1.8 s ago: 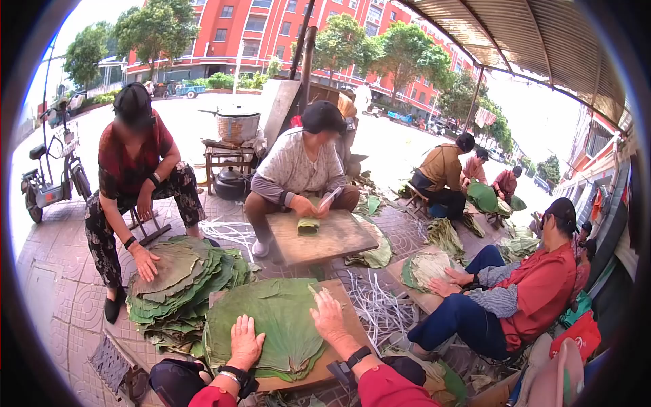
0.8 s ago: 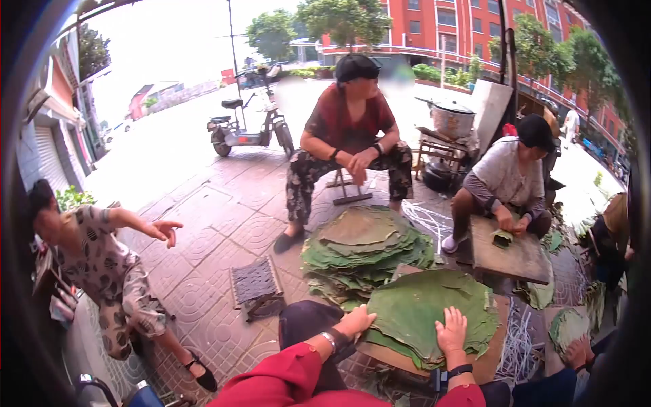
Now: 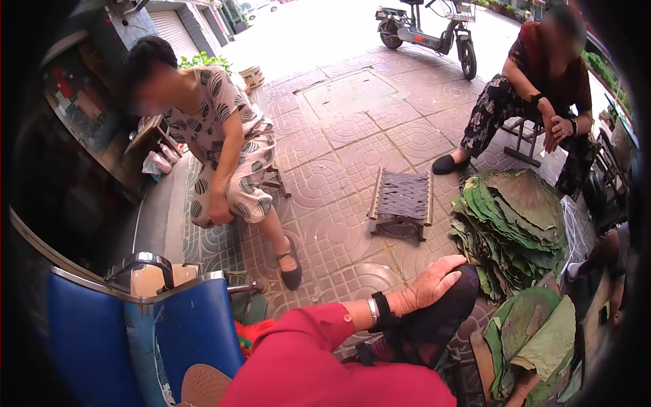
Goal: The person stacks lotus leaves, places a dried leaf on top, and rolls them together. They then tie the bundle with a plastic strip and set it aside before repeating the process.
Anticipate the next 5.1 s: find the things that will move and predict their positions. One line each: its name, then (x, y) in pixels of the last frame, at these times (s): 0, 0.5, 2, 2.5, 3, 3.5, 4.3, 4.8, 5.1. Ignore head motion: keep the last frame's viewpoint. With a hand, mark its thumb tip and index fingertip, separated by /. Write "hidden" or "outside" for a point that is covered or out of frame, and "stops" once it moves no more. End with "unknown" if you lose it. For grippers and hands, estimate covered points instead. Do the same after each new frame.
left hand: (457, 276)/(463, 261) (443, 285)/(449, 266) (224, 255)/(217, 260) stops

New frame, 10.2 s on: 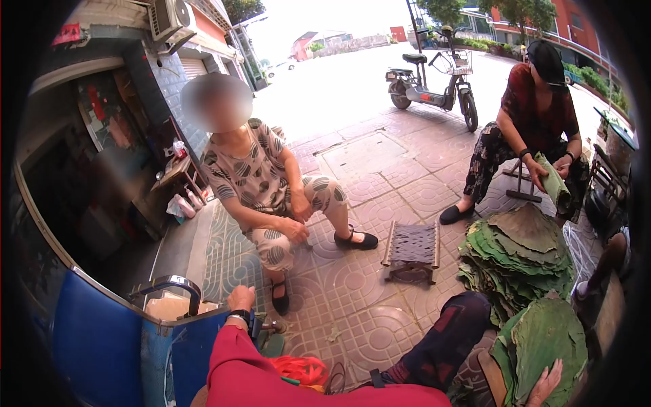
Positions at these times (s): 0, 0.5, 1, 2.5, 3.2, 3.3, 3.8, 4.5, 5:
large olive-green lotus leaf: (542, 348) (542, 348) (542, 348) (546, 356) (552, 353) (555, 353) (556, 349) (560, 345) (561, 345)
left hand: (254, 287)/(246, 293) (388, 258)/(388, 257) (552, 374)/(561, 357) (530, 400)/(549, 382) (541, 388)/(551, 377) (540, 385)/(551, 374) (521, 369)/(531, 368) (539, 361)/(538, 360) (540, 360)/(541, 359)

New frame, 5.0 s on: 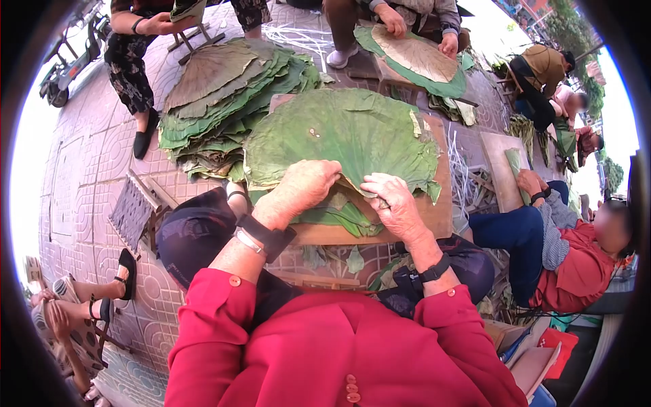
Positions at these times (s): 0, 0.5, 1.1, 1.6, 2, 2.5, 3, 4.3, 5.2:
large olive-green lotus leaf: (344, 142) (464, 111) (490, 255) (437, 275) (443, 280) (476, 295) (476, 295) (476, 295) hidden
wrinkled brown dried lotus leaf: hidden (381, 155) (381, 155) (381, 155) (381, 155) (381, 155) (378, 150) (526, 205) (452, 278)
left hand: (336, 178)/(336, 173) (357, 176)/(372, 148) (356, 208)/(364, 189) (358, 203)/(362, 189) (356, 205)/(364, 189) (352, 207)/(363, 189) (350, 202)/(358, 187) (359, 168)/(359, 158) (357, 182)/(355, 175)
right hand: (371, 200)/(367, 184) (515, 169)/(509, 172) (498, 295)/(494, 288) (462, 295)/(458, 295) (466, 299)/(461, 302) (496, 245)/(502, 234) (387, 224)/(388, 217) (541, 243)/(541, 231) (459, 292)/(457, 289)

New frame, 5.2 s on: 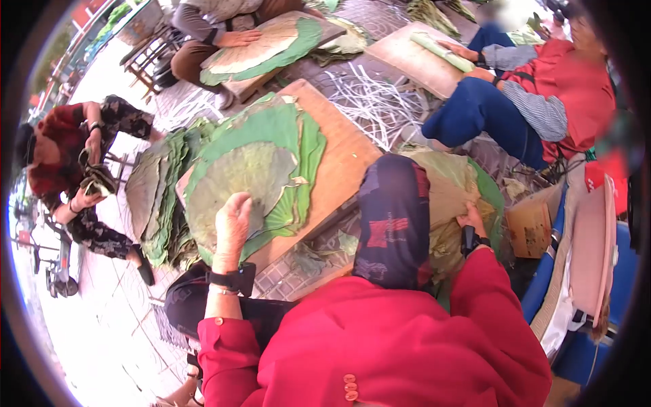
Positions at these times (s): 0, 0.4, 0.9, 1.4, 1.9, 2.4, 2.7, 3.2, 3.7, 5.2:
wrinkled brown dried lotus leaf: (448, 193) (453, 188) (415, 212) (415, 212) hidden hidden hidden hidden hidden hidden
small grey-tan dried lotus leaf: (240, 185) (240, 185) (233, 193) (228, 190) (277, 129) (440, 171) (443, 194) (438, 232) stops
fresh green lotus leaf: (254, 132) (254, 132) (254, 132) (254, 132) (254, 132) (254, 132) (254, 132) (254, 132) (268, 161) (443, 172)
left hand: (248, 202)/(246, 197) (245, 210)/(241, 203) (250, 229)/(248, 222) (241, 216)/(243, 210) (224, 203)/(204, 181) (242, 205)/(235, 188) (249, 207)/(243, 192) (269, 233)/(263, 211) (261, 218)/(260, 210) (217, 203)/(211, 190)
right hand: (467, 199)/(464, 198) (469, 201)/(468, 204) (407, 135)/(407, 120) (258, 217)/(245, 198) (343, 109)/(334, 101) (460, 183)/(465, 184) (458, 198)/(462, 199) (451, 159)/(451, 152) (261, 210)/(242, 189) (464, 193)/(461, 189)

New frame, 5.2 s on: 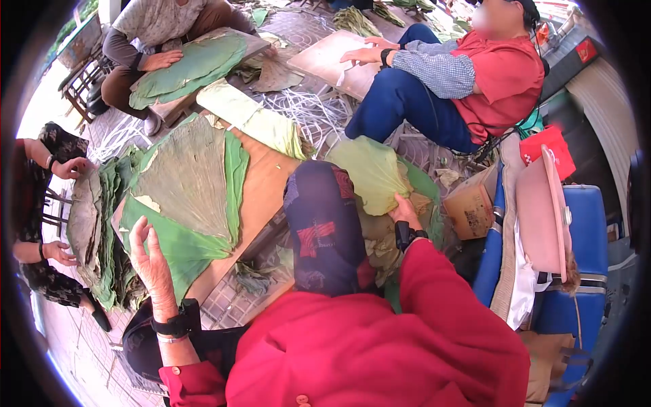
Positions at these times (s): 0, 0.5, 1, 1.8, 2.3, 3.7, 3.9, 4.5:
fresh green lotus leaf: (372, 173) (388, 186) hidden hidden (349, 187) (349, 187) (349, 187) hidden
fan-shaped brown dried lotus leaf: (191, 178) (191, 178) (191, 178) (191, 178) (186, 177) (275, 85) (365, 119) (377, 198)
right hand: (395, 189)/(392, 186) (394, 205)/(391, 208) unknown

